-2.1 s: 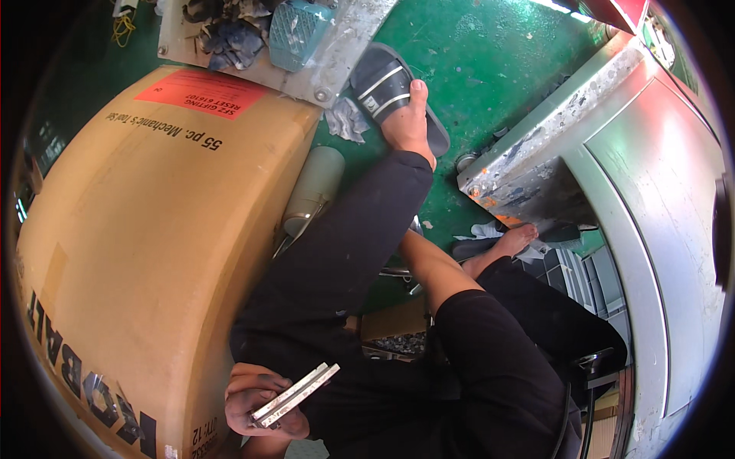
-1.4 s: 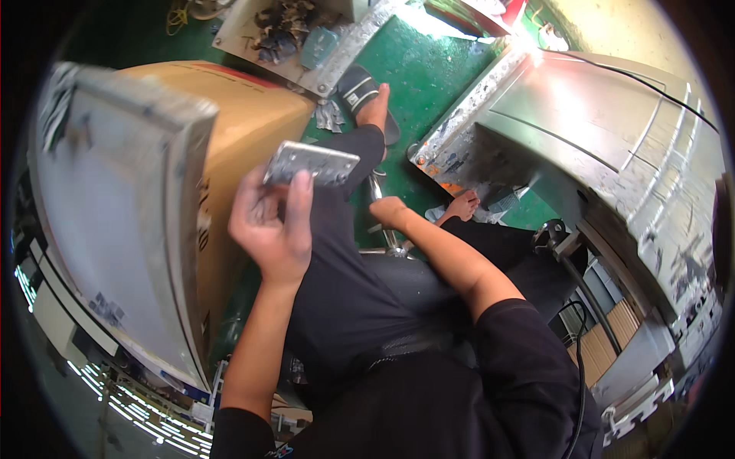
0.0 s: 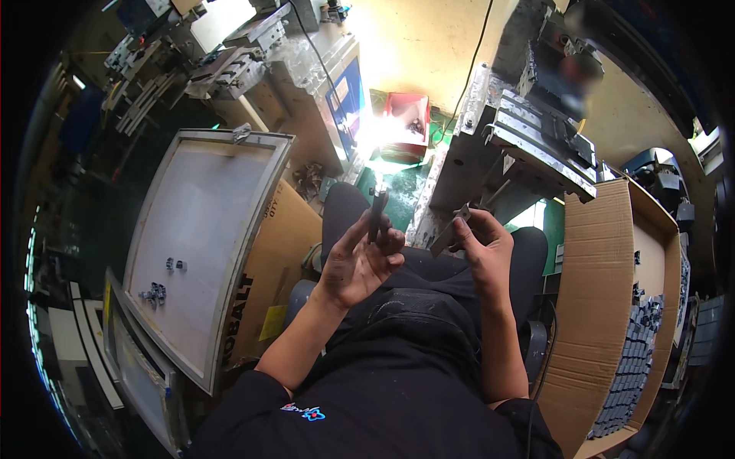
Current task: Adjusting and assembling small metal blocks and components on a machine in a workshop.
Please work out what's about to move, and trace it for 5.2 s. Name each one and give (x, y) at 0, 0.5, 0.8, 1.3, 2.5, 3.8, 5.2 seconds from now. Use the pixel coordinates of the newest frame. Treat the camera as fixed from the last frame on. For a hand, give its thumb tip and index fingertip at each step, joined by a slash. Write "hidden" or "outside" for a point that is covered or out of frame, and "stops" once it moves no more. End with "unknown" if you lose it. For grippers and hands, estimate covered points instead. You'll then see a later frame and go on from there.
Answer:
silver metal clamp block with holes: (378, 213) (370, 219) (371, 228) (390, 226) (401, 241) hidden (400, 247)
thin steel blade strip: (447, 234) (451, 242) (417, 251) (410, 243) (410, 262) stops
left hand: (361, 217)/(383, 207) (358, 221)/(380, 209) (358, 228)/(383, 214) (373, 240)/(393, 218) (401, 249)/(403, 237) unknown
right hand: (457, 222)/(456, 219) (465, 241)/(466, 225) (430, 258)/(439, 237) (423, 258)/(428, 237) (427, 254)/(434, 245) (429, 258)/(429, 253) (431, 257)/(431, 255)

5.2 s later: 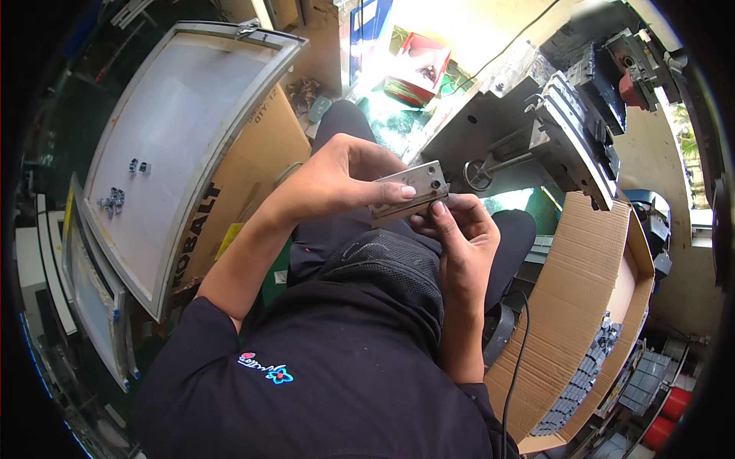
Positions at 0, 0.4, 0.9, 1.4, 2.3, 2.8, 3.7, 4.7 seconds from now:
silver metal clamp block with holes: (410, 187) (406, 189) (397, 187) (405, 197) (417, 167) (396, 187) (379, 225) (412, 196)
thin steel blade strip: (410, 211) (408, 211) (401, 207) (405, 206) hidden hidden (378, 255) (408, 221)
left hand: (410, 199)/(410, 185) (408, 199)/(411, 186) (400, 203)/(404, 181) (396, 211)/(410, 181) (395, 169)/(406, 185) (390, 202)/(391, 202) (373, 247)/(366, 235) (393, 217)/(399, 205)
right hand: (440, 208)/(438, 205) (435, 209)/(434, 202) (421, 210)/(424, 195) (416, 217)/(440, 197) (423, 225)/(411, 211) (401, 241)/(392, 226) (404, 229)/(401, 220) (425, 203)/(419, 192)

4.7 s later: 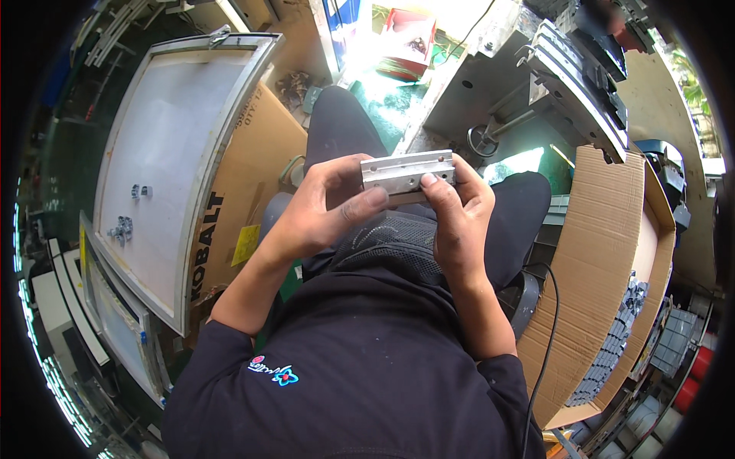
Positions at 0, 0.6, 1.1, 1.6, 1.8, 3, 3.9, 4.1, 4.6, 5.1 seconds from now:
silver metal clamp block with holes: (407, 172) (433, 148) (423, 146) (415, 146) (416, 144) (402, 144) (418, 165) (420, 177) (396, 129) (394, 125)
thin steel blade strip: (407, 199) (420, 174) (406, 169) (398, 166) (399, 164) (406, 173) (396, 204) (397, 192) (400, 165) (421, 158)
left hand: (387, 198)/(395, 184) (423, 193)/(429, 161) (413, 185)/(421, 168) (406, 177)/(412, 167) (406, 179)/(410, 172) (390, 148)/(400, 150) (397, 169)/(402, 154) (392, 176)/(398, 171) (376, 135)/(391, 132) (375, 134)/(392, 131)
right hand: (422, 177)/(414, 166) (458, 160)/(445, 148) (444, 159)/(436, 145) (432, 163)/(428, 150) (433, 161)/(428, 145) (491, 154)/(437, 140) (490, 166)/(460, 181) (483, 173)/(463, 174) (442, 190)/(435, 175) (457, 173)/(450, 168)

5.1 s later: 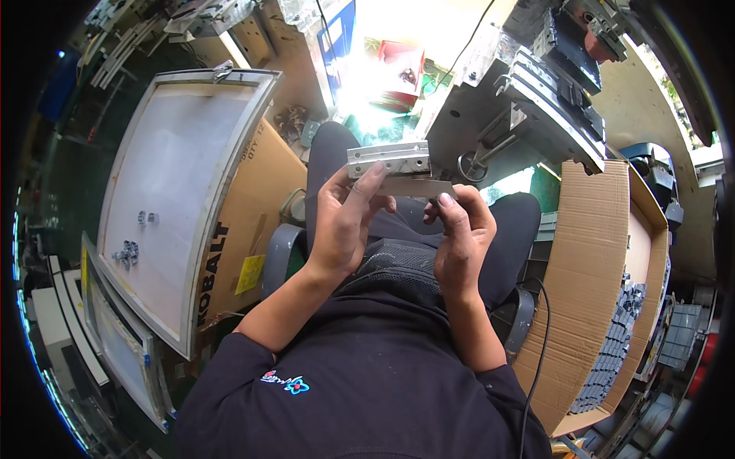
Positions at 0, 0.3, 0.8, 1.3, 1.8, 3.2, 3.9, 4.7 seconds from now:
silver metal clamp block with holes: (388, 160) (378, 161) (394, 186) (385, 187) (388, 204) (393, 201) (407, 208) (389, 216)
thin steel blade strip: (413, 188) (475, 205) (479, 186) (411, 205) (402, 230) (423, 207) (424, 222) (404, 226)
left hand: (372, 169)/(387, 165) (361, 168)/(375, 165) (376, 190)/(398, 192) (375, 188)/(390, 188) (382, 211)/(392, 209) (384, 222)/(395, 211) (403, 232)/(410, 224) (389, 228)/(391, 222)
right hand: (446, 200)/(441, 196) (495, 222)/(505, 213) (505, 215)/(505, 206) (437, 222)/(427, 210) (418, 217)/(416, 211) (432, 209)/(440, 199) (426, 221)/(433, 218) (427, 206)/(426, 218)

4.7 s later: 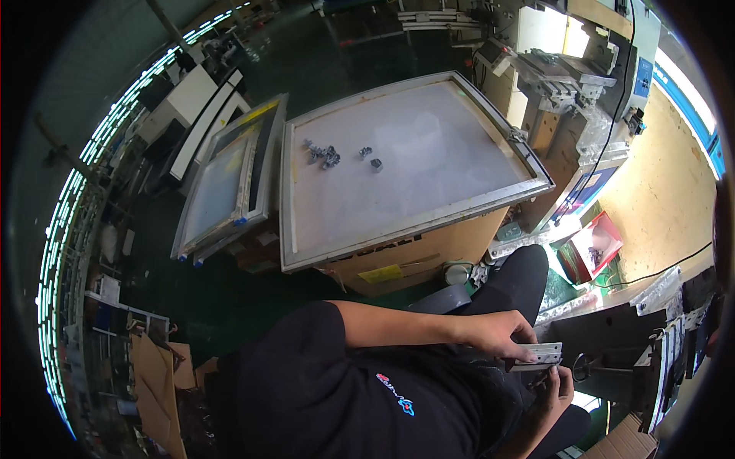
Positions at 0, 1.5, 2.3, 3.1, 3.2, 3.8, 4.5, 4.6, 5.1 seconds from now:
silver metal clamp block with holes: (536, 353) (538, 352) (538, 344) stops
left hand: (533, 361)/(529, 357) (531, 358)/(528, 355) (533, 351)/(533, 344) stops
right hand: (557, 369)/(547, 375) (549, 374)/(541, 374) (538, 372)/(538, 366) (540, 362)/(533, 359) stops

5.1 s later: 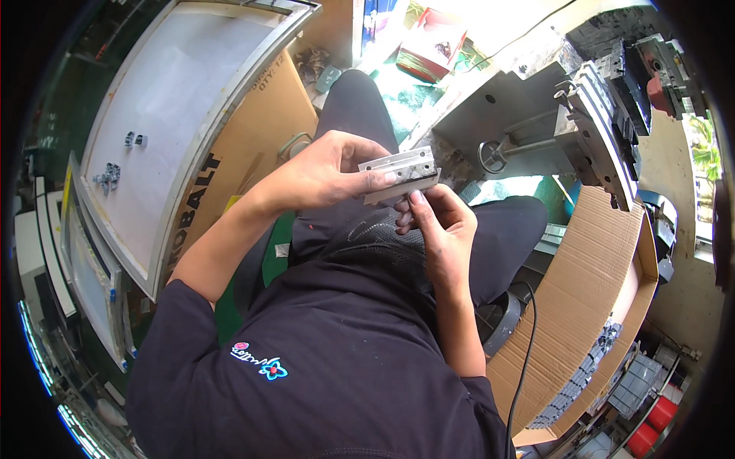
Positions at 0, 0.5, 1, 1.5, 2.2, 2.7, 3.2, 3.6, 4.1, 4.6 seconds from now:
silver metal clamp block with holes: (397, 169) (396, 181) (398, 195) (407, 196) (411, 196) (414, 197) (421, 200) (418, 196) (427, 208) (411, 181)
thin steel blade strip: (401, 189) (397, 203) (400, 219) (408, 218) (417, 216) (419, 218) (428, 219) (423, 214) (433, 226) (421, 198)
left hand: (394, 185)/(400, 175) (391, 197)/(397, 184) (392, 210)/(399, 202) (402, 208)/(408, 203) (407, 210)/(411, 202) (408, 211)/(414, 206) (417, 214)/(422, 208) (410, 209)/(417, 206) (420, 218)/(425, 216) (407, 196)/(412, 188)
right hand: (414, 197)/(407, 195) (425, 189)/(416, 181) (444, 204)/(431, 188) (439, 203)/(425, 177) (439, 195)/(432, 177) (454, 194)/(438, 184) (454, 191)/(436, 189) (447, 194)/(431, 181) (463, 199)/(444, 193) (449, 198)/(433, 196)

